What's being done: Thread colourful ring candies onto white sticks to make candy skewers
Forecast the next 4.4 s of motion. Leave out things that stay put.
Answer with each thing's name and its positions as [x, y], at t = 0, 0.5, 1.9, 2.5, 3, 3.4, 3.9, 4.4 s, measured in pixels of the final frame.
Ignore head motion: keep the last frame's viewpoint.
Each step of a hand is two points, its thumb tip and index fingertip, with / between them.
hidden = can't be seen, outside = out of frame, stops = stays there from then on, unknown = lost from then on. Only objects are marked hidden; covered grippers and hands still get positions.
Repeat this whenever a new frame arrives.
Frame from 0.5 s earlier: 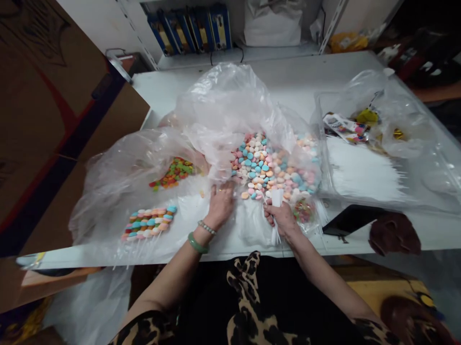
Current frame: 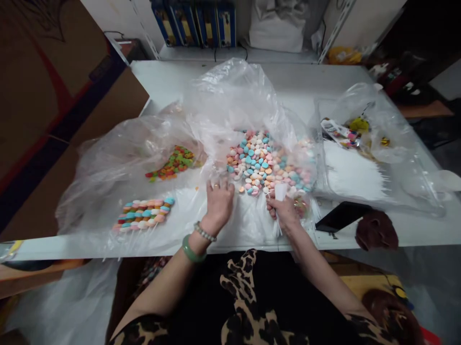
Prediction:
bundle of white sticks: [280, 205] [266, 208] [276, 213] [273, 217] [246, 218] [242, 218] [231, 212] [206, 202]
round pastel candy: hidden hidden hidden hidden [220, 202] [218, 206] [204, 199] [192, 194]
left hand: [228, 193]/[234, 187] [233, 196]/[234, 195] [245, 219]/[254, 211] [241, 217]/[249, 209] [218, 199]/[221, 196] [216, 203]/[220, 199] [221, 208]/[227, 206] [204, 203]/[208, 204]
right hand: [265, 200]/[267, 197] [255, 202]/[257, 202] [264, 208]/[264, 206] [261, 209]/[261, 207] [237, 218]/[236, 220] [232, 217]/[233, 221] [227, 212]/[226, 216] [192, 203]/[194, 200]

